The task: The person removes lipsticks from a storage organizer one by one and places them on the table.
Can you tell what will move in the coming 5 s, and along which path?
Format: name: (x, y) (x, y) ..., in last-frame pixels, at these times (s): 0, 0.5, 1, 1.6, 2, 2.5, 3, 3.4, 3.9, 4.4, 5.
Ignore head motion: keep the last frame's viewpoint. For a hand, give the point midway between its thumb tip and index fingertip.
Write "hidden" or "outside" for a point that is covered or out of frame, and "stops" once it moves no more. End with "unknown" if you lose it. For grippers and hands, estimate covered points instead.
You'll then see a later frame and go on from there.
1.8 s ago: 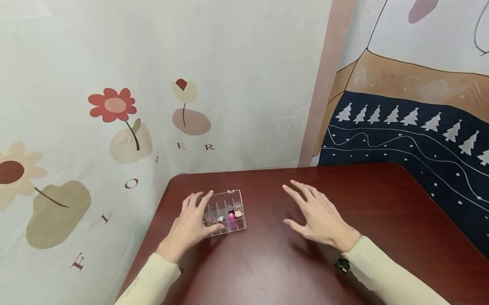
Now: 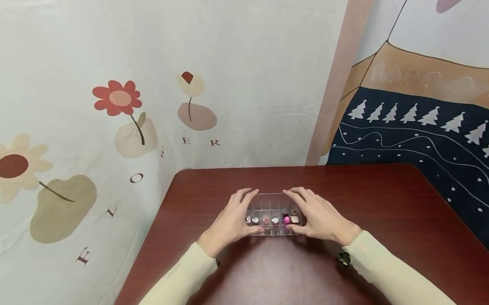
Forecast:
clear plastic lipstick organizer: (272, 215) (286, 216) stops
black lipstick: (285, 213) (300, 215) (304, 215) (303, 215) (303, 215) (303, 215) (303, 215) (302, 213) (303, 207) (313, 197) (325, 191)
clear-capped lipstick: (293, 213) (308, 214) (313, 214) hidden hidden hidden hidden hidden (313, 214) stops
red lipstick with square gold top: (295, 220) (310, 221) (314, 222) stops
left hand: (254, 210) (265, 211) stops
right hand: (279, 210) (293, 211) (298, 210) (298, 209) (297, 212) (297, 214) (297, 213) (298, 210) (300, 203) (310, 195) (323, 187)

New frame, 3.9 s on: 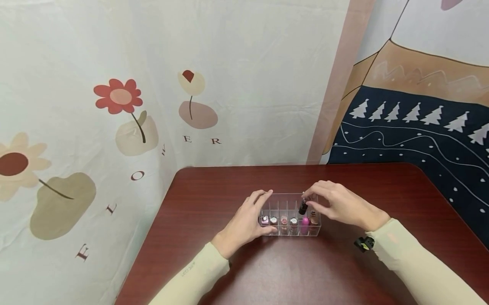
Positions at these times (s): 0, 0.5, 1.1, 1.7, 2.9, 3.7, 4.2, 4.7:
black lipstick: (303, 207) (313, 197) (326, 191) (331, 199) (331, 204) stops
right hand: (300, 203) (310, 195) (323, 187) (326, 194) (324, 194) (314, 199) (310, 206) (308, 210)

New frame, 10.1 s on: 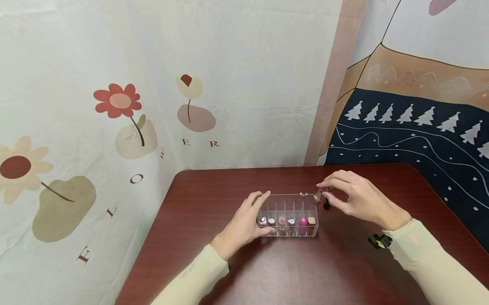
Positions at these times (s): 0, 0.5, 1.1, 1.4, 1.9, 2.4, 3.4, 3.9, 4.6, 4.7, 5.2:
clear-capped lipstick: (318, 197) (329, 196) (338, 198) (339, 200) (339, 201) (339, 200) (341, 196) stops
right hand: (317, 194) (328, 193) (337, 196) (337, 197) (336, 198) (335, 197) (324, 196) (313, 207) (304, 217) (304, 219) (303, 223)

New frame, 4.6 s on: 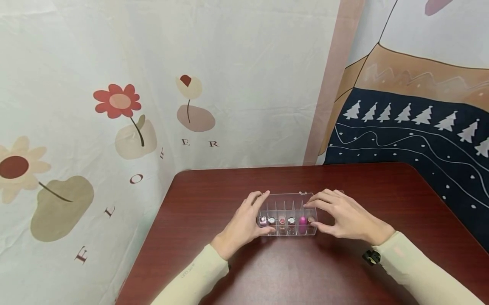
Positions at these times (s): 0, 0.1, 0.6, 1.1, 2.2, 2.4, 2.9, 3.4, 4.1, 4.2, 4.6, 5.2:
red lipstick with square gold top: (311, 222) (311, 222) (311, 221) (311, 222) (311, 220) (311, 218) (312, 216) (313, 212) (320, 205) (321, 204) (328, 203) (338, 201)
right hand: (304, 216) (303, 218) (303, 222) (303, 221) (303, 218) (303, 217) (304, 215) (307, 209) (314, 203) (316, 202) (324, 201) (333, 199)

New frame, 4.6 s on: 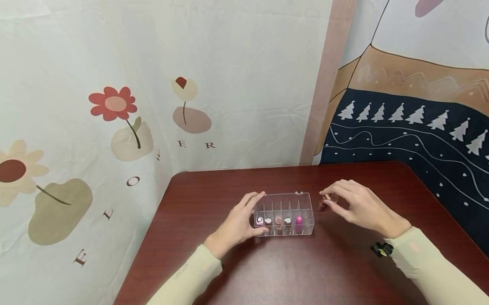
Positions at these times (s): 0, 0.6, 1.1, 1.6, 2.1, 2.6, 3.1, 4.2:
red lipstick with square gold top: (323, 202) (333, 200) (339, 199) (343, 199) (344, 199) stops
right hand: (319, 200) (329, 198) (336, 196) (338, 196) (340, 197) (340, 197) (339, 196) (332, 195)

